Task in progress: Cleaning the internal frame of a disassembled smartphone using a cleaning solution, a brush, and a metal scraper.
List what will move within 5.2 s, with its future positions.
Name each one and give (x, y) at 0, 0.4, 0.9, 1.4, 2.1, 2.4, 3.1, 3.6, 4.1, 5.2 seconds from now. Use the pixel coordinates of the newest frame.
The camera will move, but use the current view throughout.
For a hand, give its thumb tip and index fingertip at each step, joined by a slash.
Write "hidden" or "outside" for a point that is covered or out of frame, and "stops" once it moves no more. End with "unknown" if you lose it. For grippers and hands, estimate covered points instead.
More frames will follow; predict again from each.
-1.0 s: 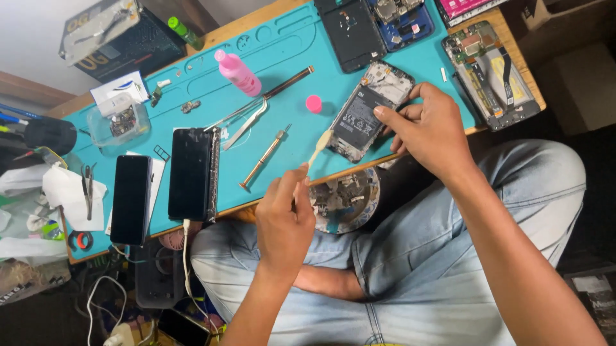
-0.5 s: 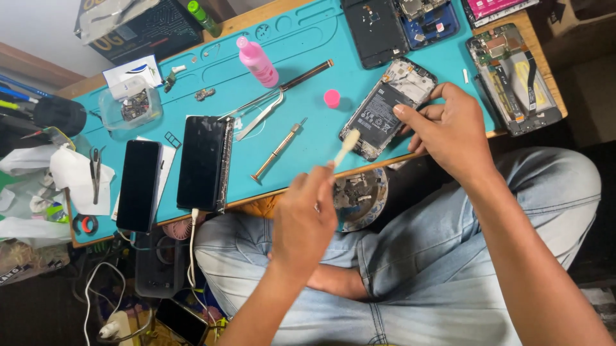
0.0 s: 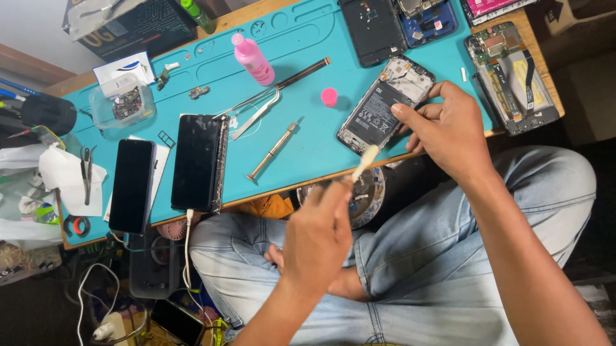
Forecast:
smartphone internal frame with battery: (386, 107) (385, 108) (384, 108) (385, 106) (400, 102) (449, 96) (432, 112) (392, 135) (370, 182) (378, 84)
green and cream toothbrush: (346, 186) (320, 168) (341, 186) (335, 175) (324, 179) (291, 177) (267, 125) stops
left hand: (339, 193)/(354, 185) (318, 177)/(325, 169) (346, 189)/(346, 182) (331, 183)/(340, 169) (321, 191)/(325, 174) (290, 190)/(292, 184) (257, 132)/(265, 121) (342, 148)/(344, 134) (340, 157)/(349, 141) (261, 138)/(258, 127)
right hand: (398, 107)/(420, 99) (399, 108)/(421, 99) (397, 109)/(419, 101) (399, 107)/(421, 99) (412, 100)/(436, 105) (464, 103)/(483, 78) (451, 116)/(467, 114) (429, 135)/(407, 127) (381, 172)/(391, 122) (373, 78)/(385, 24)

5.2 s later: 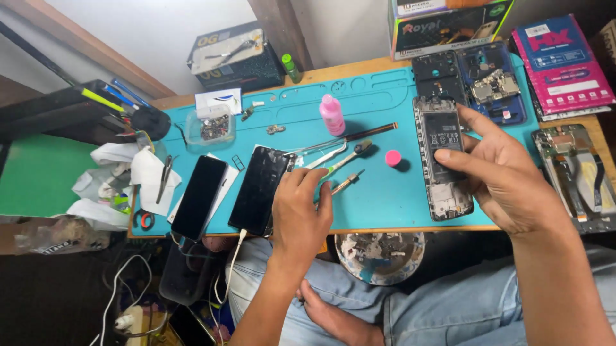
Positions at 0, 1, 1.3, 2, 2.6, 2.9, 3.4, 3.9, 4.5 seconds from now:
smartphone internal frame with battery: (443, 158) (448, 186) (440, 193) (442, 193) (439, 202) (434, 205) (428, 206) (428, 212) (425, 213)
curved metal tweezers: (324, 159) (343, 157) (397, 218) (395, 212) (390, 203) (398, 213) (387, 218) (373, 206) (370, 209)
left hand: (326, 182)/(325, 172) (340, 167)/(342, 163) (416, 216)/(404, 225) (414, 212)/(401, 216) (408, 203)/(394, 211) (416, 213)/(403, 220) (408, 217)/(395, 224) (392, 204)/(377, 215) (389, 207)/(374, 217)
right hand: (441, 153)/(457, 107) (450, 181)/(448, 132) (439, 193)/(428, 137) (437, 211)/(429, 130) (439, 215)/(413, 145) (434, 219)/(407, 153) (425, 225)/(409, 151) (425, 230)/(407, 158) (424, 231)/(401, 159)

